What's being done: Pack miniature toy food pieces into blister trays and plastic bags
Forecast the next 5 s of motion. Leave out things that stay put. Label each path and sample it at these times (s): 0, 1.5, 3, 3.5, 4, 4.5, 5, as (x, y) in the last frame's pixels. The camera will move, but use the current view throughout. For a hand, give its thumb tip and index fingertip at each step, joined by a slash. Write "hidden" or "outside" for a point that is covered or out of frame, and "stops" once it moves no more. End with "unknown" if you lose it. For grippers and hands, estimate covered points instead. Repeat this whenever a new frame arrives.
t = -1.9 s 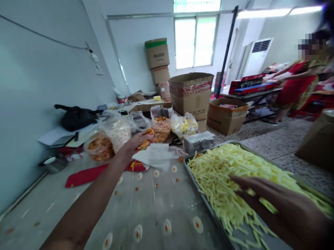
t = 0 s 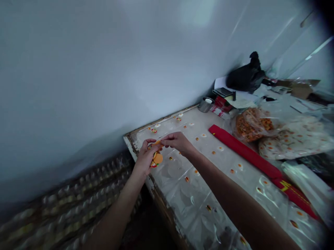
handful of toy pizzas: (156, 158) (162, 155) (207, 177) (219, 191) (243, 215) (254, 238) outside
round toy pizza: (159, 143) (166, 144) stops
round toy pizza: hidden hidden (216, 192) (221, 215) (222, 214) stops
round toy pizza: hidden hidden hidden hidden (251, 217) (258, 247) (259, 247)
left hand: (161, 145)/(156, 141) (165, 142)/(160, 141) (210, 167)/(204, 164) (223, 178)/(218, 178) (250, 204)/(245, 202) (276, 231)/(259, 217) outside
right hand: (161, 143)/(160, 143) (183, 159)/(179, 159) (216, 192)/(215, 191) (227, 215)/(223, 211) (259, 227)/(255, 225) (263, 247)/(263, 248) outside

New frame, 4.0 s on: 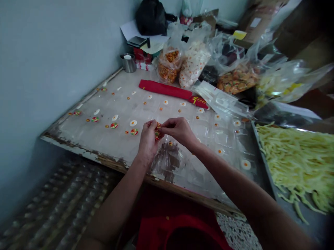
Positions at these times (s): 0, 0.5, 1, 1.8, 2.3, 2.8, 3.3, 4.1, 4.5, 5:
handful of toy pizzas: (157, 131) (164, 138) (178, 140) (201, 149) (217, 158) (210, 159) (225, 165) (229, 167) (238, 159) (231, 129)
round toy pizza: (159, 128) (178, 142) stops
round toy pizza: hidden hidden (183, 139) hidden hidden hidden hidden (202, 151) stops
round toy pizza: hidden hidden hidden (208, 152) (224, 154) (230, 163) (227, 162) stops
round toy pizza: hidden hidden hidden hidden hidden hidden (232, 169) hidden hidden (253, 177)
round toy pizza: hidden hidden hidden hidden hidden hidden hidden hidden (242, 152) (244, 129)
left hand: (158, 121)/(156, 122) (170, 126)/(166, 125) (196, 144)/(186, 141) (216, 160)/(206, 146) (234, 160)/(224, 159) (218, 157)/(221, 152) (246, 179)/(235, 166) (238, 164)/(234, 159) (256, 157)/(239, 155) (236, 128)/(236, 123)
right hand: (159, 129)/(160, 130) (178, 140)/(180, 141) (191, 138)/(189, 140) (212, 153)/(209, 152) (233, 159)/(228, 160) (234, 172)/(228, 168) (246, 173)/(236, 177) (263, 174)/(259, 166) (252, 150)/(242, 150) (248, 127)/(244, 126)

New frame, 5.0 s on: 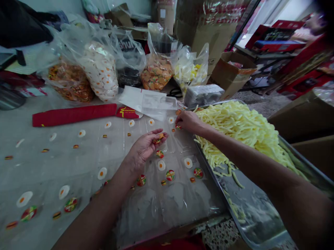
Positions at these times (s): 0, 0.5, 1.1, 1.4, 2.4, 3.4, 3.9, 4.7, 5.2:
handful of toy pizzas: (159, 139) (145, 137) (154, 142) (145, 135) (120, 134) (71, 147) hidden hidden hidden
left hand: (162, 136)/(162, 130) (149, 136)/(146, 131) (161, 141)/(162, 138) (149, 135)/(147, 128) (122, 135)/(121, 127) (74, 144)/(66, 140) (78, 138)/(73, 133) (83, 140)/(83, 142) unknown
right hand: (179, 122)/(176, 122) (158, 154)/(157, 153) (156, 131)/(159, 130) (159, 126)/(159, 125) (135, 125)/(136, 124) (114, 131)/(113, 131) (116, 132)/(118, 133) (166, 38)/(164, 40) (149, 53)/(152, 50)

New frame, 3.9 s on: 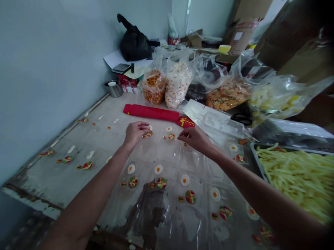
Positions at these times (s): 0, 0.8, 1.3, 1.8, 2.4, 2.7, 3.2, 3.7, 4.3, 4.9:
handful of toy pizzas: hidden hidden hidden (209, 91) (129, 156) (115, 155) (123, 137) (110, 137) (105, 146) (91, 145)
left hand: (153, 131)/(151, 125) (153, 133)/(152, 134) unknown
right hand: (180, 137)/(181, 139) (274, 64)/(268, 65) (235, 74)/(238, 71) (197, 91)/(196, 95) (116, 150)/(118, 148) (117, 154)/(128, 150) (132, 132)/(134, 131) (134, 130)/(135, 132) (115, 133)/(117, 133) (96, 138)/(100, 138)

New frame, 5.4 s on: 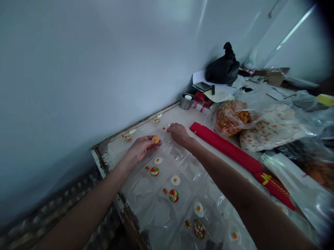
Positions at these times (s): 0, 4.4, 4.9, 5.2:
handful of dark toy food pieces: hidden (331, 138) outside outside
left hand: (157, 141)/(158, 138) outside outside outside

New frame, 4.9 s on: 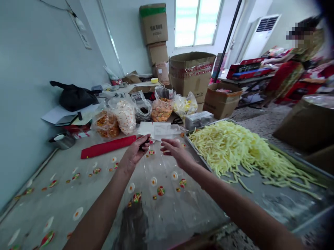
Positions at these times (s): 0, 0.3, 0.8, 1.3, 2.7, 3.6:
handful of dark toy food pieces: (146, 142) (156, 160) (153, 150) (155, 151) (148, 158) (130, 161)
left hand: (147, 138)/(149, 136) (158, 153)/(158, 149) (156, 148)/(157, 143) (158, 146)/(157, 145) (153, 152)/(152, 151) (134, 156)/(133, 152)
right hand: (162, 141)/(160, 141) (158, 150)/(157, 150) (180, 140)/(181, 137) (166, 143)/(165, 143) (152, 154)/(151, 154) (132, 154)/(133, 155)

